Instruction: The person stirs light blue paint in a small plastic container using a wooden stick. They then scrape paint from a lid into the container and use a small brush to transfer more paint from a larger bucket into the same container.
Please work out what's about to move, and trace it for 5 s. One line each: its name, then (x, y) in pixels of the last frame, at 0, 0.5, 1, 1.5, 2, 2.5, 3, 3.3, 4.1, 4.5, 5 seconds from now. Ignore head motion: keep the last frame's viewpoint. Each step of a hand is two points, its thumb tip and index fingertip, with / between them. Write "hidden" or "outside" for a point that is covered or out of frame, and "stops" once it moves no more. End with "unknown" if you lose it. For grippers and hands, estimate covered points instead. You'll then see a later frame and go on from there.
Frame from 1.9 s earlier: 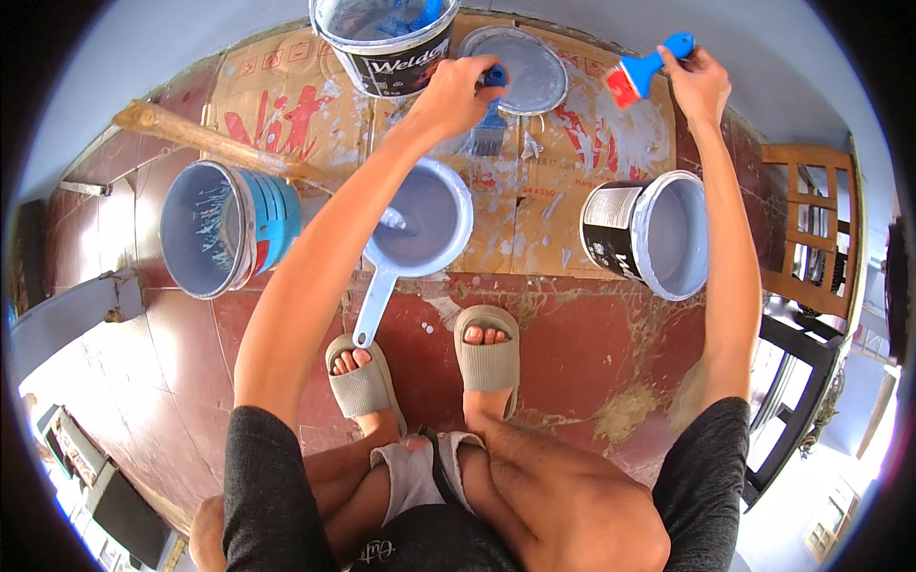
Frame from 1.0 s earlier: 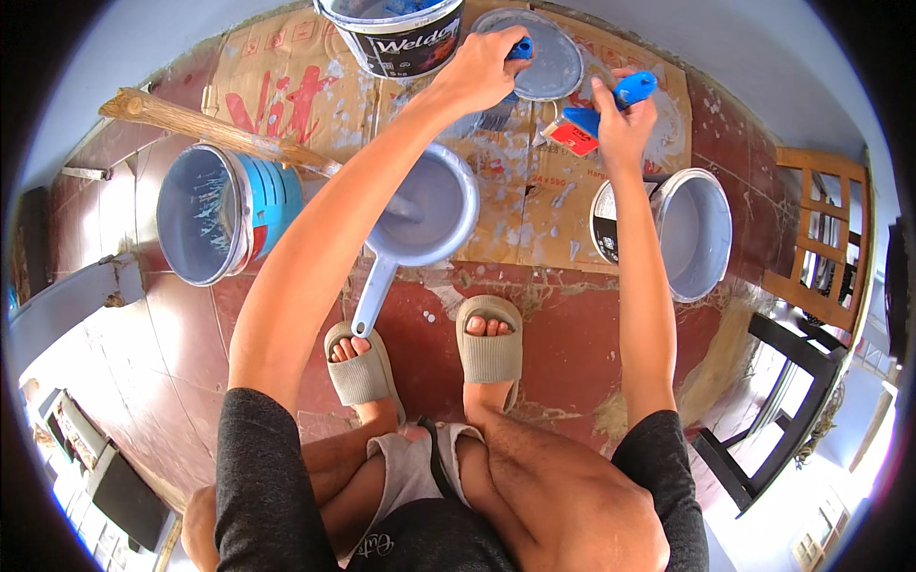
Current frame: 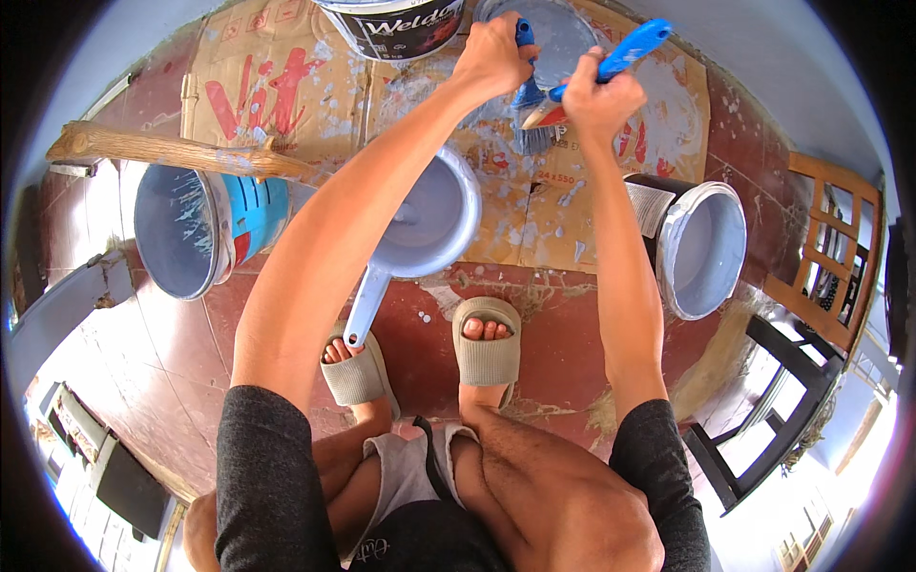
blue paintbrush with paint-coated bristles: (528, 92) (522, 95) (531, 96) (519, 64) (498, 71) (495, 56) (482, 64) (472, 63) (482, 63) (557, 147) (573, 162)
blue paintbrush with red sleeve: (584, 83) (554, 88) (566, 116) (637, 77) (624, 90) (619, 81) (621, 139) stops
white paint-stained bucket lid: hidden hidden hidden hidden hidden hidden hidden outside outside (794, 131) (575, 235)
gray-blue paint-coated bucket lid: (552, 43) (552, 43) (552, 43) (552, 43) (552, 43) (552, 43) (552, 43) (530, 41) (532, 87) stops
left hand: (531, 53)/(517, 38) (522, 49)/(509, 33) (533, 51)/(521, 31) (523, 13)/outside (505, 43)/(497, 30) (507, 15)/outside (489, 35)/(482, 20) (479, 38)/(473, 23) (478, 27)/(474, 10) (585, 101)/(580, 93) (600, 139)/(604, 113)
right hand: (589, 50)/(585, 76) (550, 68)/(553, 72) (559, 94)/(561, 107) (614, 63)/(626, 67) (588, 62)/(603, 59) (582, 61)/(589, 73) outside (555, 6)/outside outside (838, 187)/(859, 180) (614, 286)/(610, 250)

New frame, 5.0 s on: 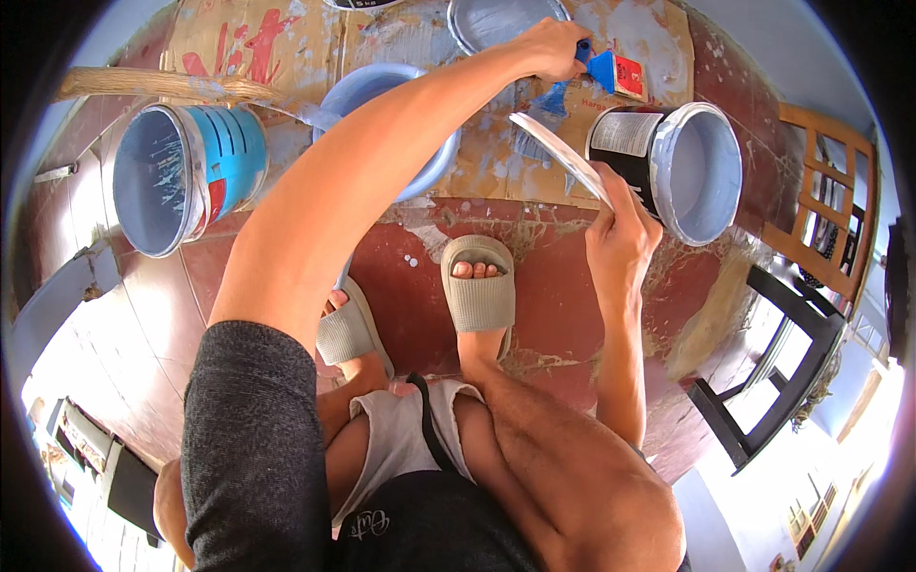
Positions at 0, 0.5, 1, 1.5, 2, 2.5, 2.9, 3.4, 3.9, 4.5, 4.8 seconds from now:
blue paintbrush with paint-coated bristles: (555, 97) (556, 96) (558, 96) (555, 96) (551, 97) (551, 98) (553, 96) (550, 94) (491, 25) (430, 16) (413, 19)
white paint-stained bucket lid: (561, 154) (541, 158) (549, 142) (543, 137) (551, 133) (534, 141) (543, 145) (551, 146) (621, 136) (555, 80) (502, 39)
left hand: (581, 73)/(584, 49) (582, 69)/(586, 44) (587, 73)/(589, 45) (581, 72)/(590, 42) (579, 68)/(587, 42) (581, 71)/(589, 45) (582, 72)/(591, 41) (576, 66)/(570, 46) outside outside outside
right hand: (608, 208)/(599, 165) (581, 189)/(561, 154) (591, 167)/(574, 139) (588, 163)/(568, 135) (595, 160)/(574, 131) (579, 159)/(568, 147) (583, 160)/(572, 143) (585, 163)/(582, 151) (656, 172)/(665, 159) (601, 111)/(603, 94) (543, 53)/(539, 35)

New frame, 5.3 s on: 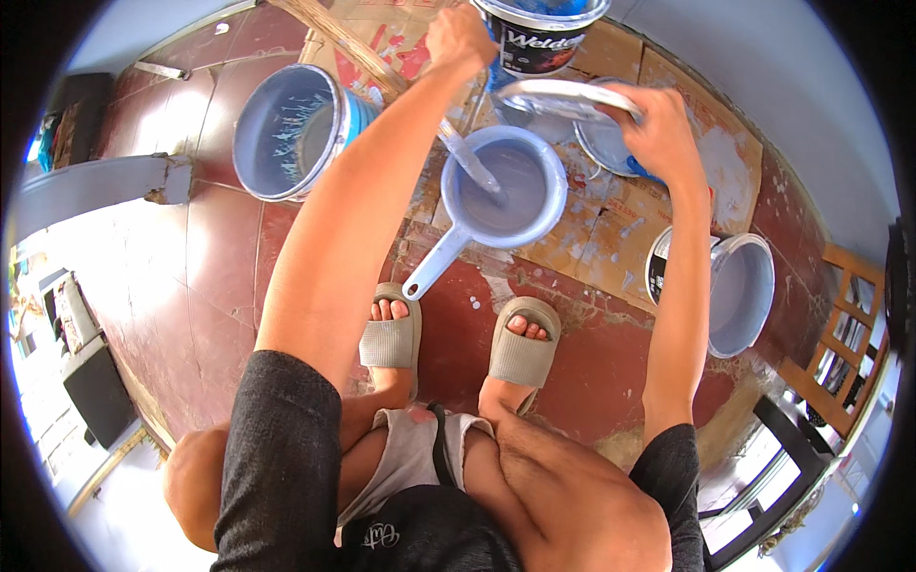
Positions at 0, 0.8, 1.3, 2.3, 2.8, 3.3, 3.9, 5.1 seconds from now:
blue paintbrush with paint-coated bristles: (498, 79) (483, 66) (496, 69) (475, 62) (482, 68) (485, 65) (524, 68) (553, 47)
white paint-stained bucket lid: (568, 100) (508, 98) (513, 107) (496, 91) (523, 91) (512, 99) (623, 133) (682, 90)
left hand: (494, 45)/(474, 33) (482, 34)/(461, 32) (483, 44)/(464, 38) (474, 49)/(449, 46) (475, 48)/(446, 37) (483, 49)/(451, 37) (520, 51)/(517, 34) (546, 32)/(544, 15)
right hand: (608, 108)/(597, 91) (554, 93)/(525, 81) (554, 97)/(528, 84) (541, 83)/(512, 69) (555, 75)/(539, 64) (549, 89)/(522, 81) (655, 152)/(658, 143) (708, 99)/(712, 102)

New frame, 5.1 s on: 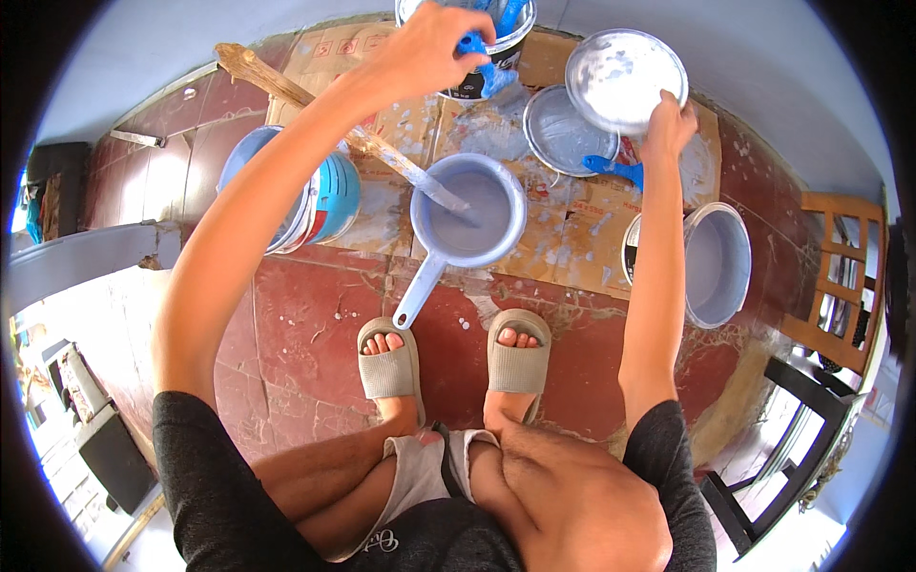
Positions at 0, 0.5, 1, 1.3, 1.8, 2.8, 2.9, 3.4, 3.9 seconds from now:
blue paintbrush with paint-coated bristles: (490, 71) (543, 57) (525, 185) (505, 178) (500, 181) (653, 41) (636, 16) outside outside
left hand: (481, 59)/(476, 43) (577, 33)/outside (339, 186)/(320, 175) (332, 181)/(312, 162) (422, 319)/(409, 319) (403, 307)/(407, 324) (406, 310)/(408, 324) (407, 320)/(406, 330) (407, 320)/(405, 331)
right hand: (651, 84)/(657, 85) (584, 69)/(606, 38) (514, 189)/(521, 176) (499, 183)/(505, 175) (496, 186)/(501, 177) (656, 52)/(665, 54) (630, 18)/(641, 20) outside outside

